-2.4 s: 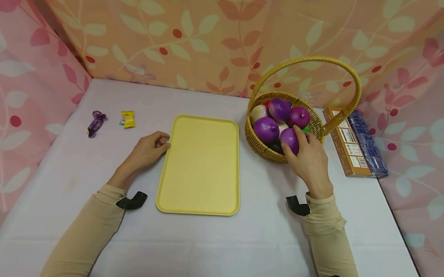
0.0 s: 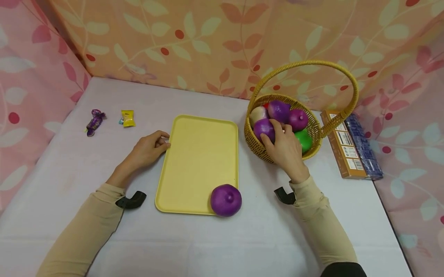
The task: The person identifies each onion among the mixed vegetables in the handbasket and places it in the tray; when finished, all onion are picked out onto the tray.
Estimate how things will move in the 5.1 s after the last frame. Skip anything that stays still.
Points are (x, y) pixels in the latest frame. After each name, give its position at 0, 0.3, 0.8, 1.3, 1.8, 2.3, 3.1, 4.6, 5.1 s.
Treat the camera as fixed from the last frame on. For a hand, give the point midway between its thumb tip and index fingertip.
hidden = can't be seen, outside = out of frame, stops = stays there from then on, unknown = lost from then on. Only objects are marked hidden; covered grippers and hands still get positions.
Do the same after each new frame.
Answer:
medium purple onion: (265, 130) (267, 130) (237, 154) (227, 170) stops
small purple onion: (279, 111) (279, 111) (279, 111) (279, 111) (279, 111) (279, 111) (266, 118) (226, 146) (227, 146)
right hand: (266, 127) (268, 125) (238, 153) (226, 169) (225, 169) (273, 121) (265, 118) (224, 148) (288, 113)

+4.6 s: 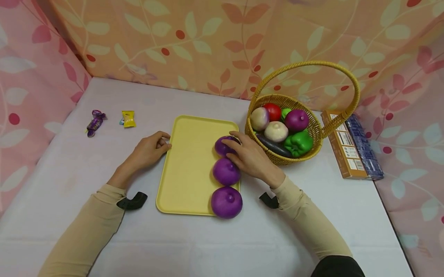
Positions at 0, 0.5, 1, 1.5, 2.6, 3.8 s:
magenta onion: (297, 121) (294, 120) (294, 120) (285, 122) (198, 194) (199, 199)
right hand: (225, 148) (289, 114) (292, 117) (283, 120) (194, 200) (222, 161)

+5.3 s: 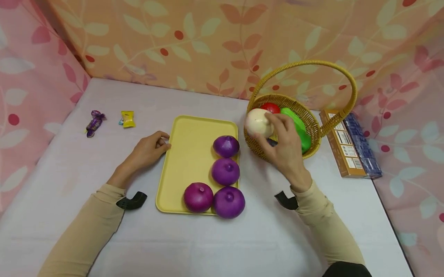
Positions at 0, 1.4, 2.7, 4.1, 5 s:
white onion: (259, 124) (198, 172) stops
white onion with purple patch: (260, 118) (260, 118) (261, 123) (205, 140) (202, 148)
right hand: (259, 126) (198, 173) (261, 121) (203, 136) (202, 146)

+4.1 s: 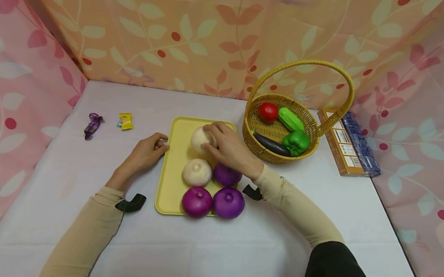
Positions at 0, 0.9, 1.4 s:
right hand: (202, 137) (201, 147) (201, 147)

